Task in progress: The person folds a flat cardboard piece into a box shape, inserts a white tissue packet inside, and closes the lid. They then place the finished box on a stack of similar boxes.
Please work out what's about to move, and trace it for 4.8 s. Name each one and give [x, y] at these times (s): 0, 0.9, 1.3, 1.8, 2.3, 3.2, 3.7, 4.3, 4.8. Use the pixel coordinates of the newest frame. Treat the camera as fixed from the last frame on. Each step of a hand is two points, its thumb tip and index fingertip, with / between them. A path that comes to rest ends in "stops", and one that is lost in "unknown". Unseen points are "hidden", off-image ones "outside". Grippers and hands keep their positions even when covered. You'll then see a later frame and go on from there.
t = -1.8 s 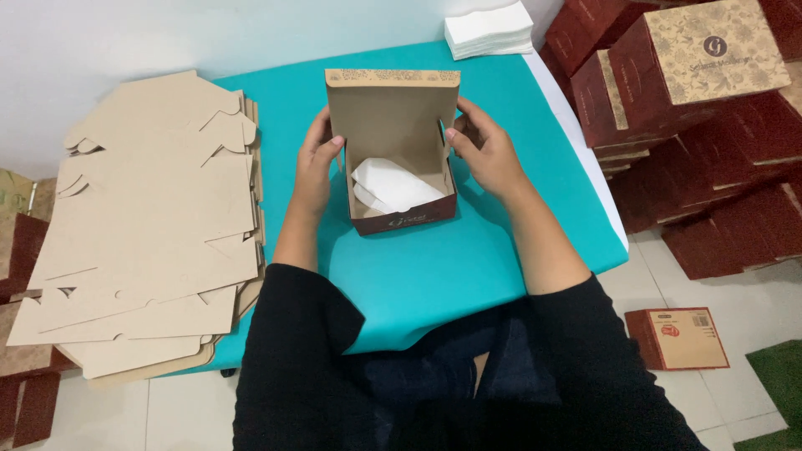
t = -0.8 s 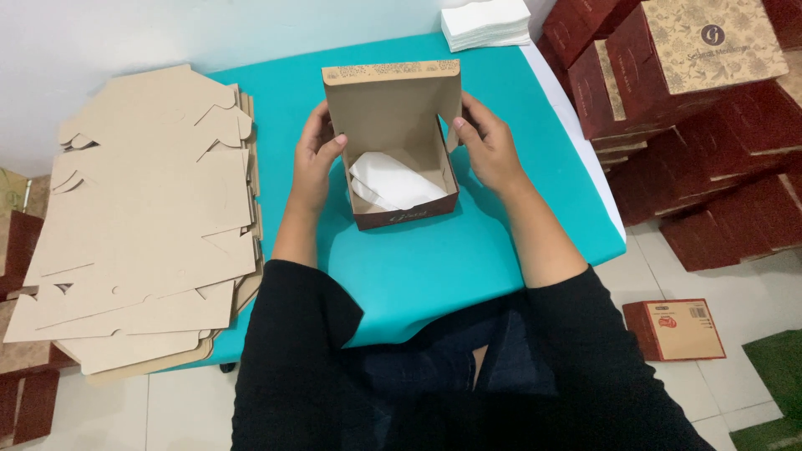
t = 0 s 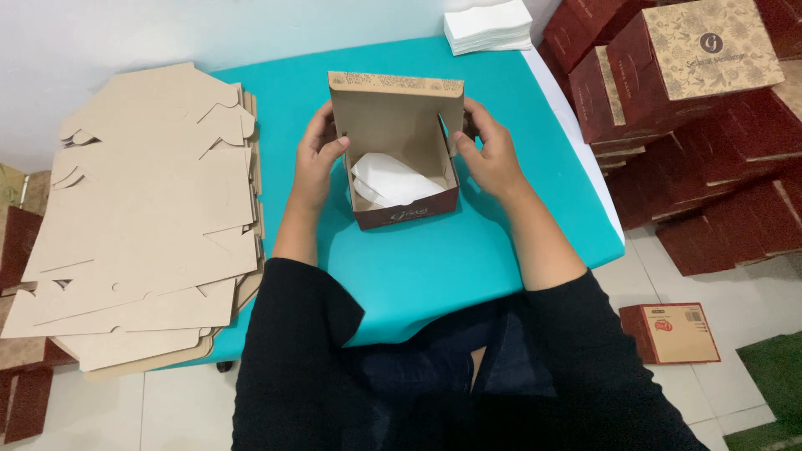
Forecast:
left hand: [351, 136]/[345, 97] [365, 151]/[346, 104] [362, 150]/[344, 104] [360, 153]/[344, 106] [346, 171]/[341, 124] [346, 185]/[345, 117] [353, 161]/[350, 119] [357, 172]/[341, 125] [349, 178]/[350, 134]
right hand: [457, 132]/[449, 98] [460, 137]/[451, 102] [461, 136]/[451, 101] [461, 136]/[451, 101] [457, 146]/[452, 108] [462, 144]/[455, 101] [455, 135]/[455, 99] [456, 144]/[450, 113] [461, 154]/[447, 123]

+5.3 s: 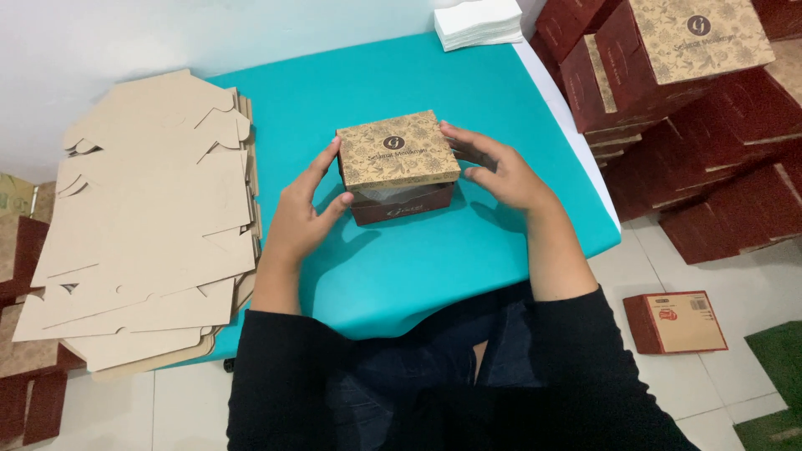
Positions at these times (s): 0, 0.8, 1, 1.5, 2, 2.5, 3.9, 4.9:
maroon cardboard box with tan patterned lid: [399, 165] [403, 164] [403, 165] [401, 165] [401, 163] [402, 164] [395, 166] [411, 142]
left hand: [351, 192]/[341, 143] [363, 200]/[354, 176] [362, 202]/[357, 177] [362, 203]/[356, 178] [346, 190]/[355, 159] [345, 183]/[359, 167] [363, 190]/[322, 140] [420, 214]/[356, 153]
right hand: [465, 171]/[443, 130] [445, 162]/[440, 137] [445, 166]/[440, 146] [444, 171]/[440, 150] [433, 179]/[434, 148] [433, 173]/[430, 148] [432, 188]/[429, 137] [423, 172]/[478, 136]

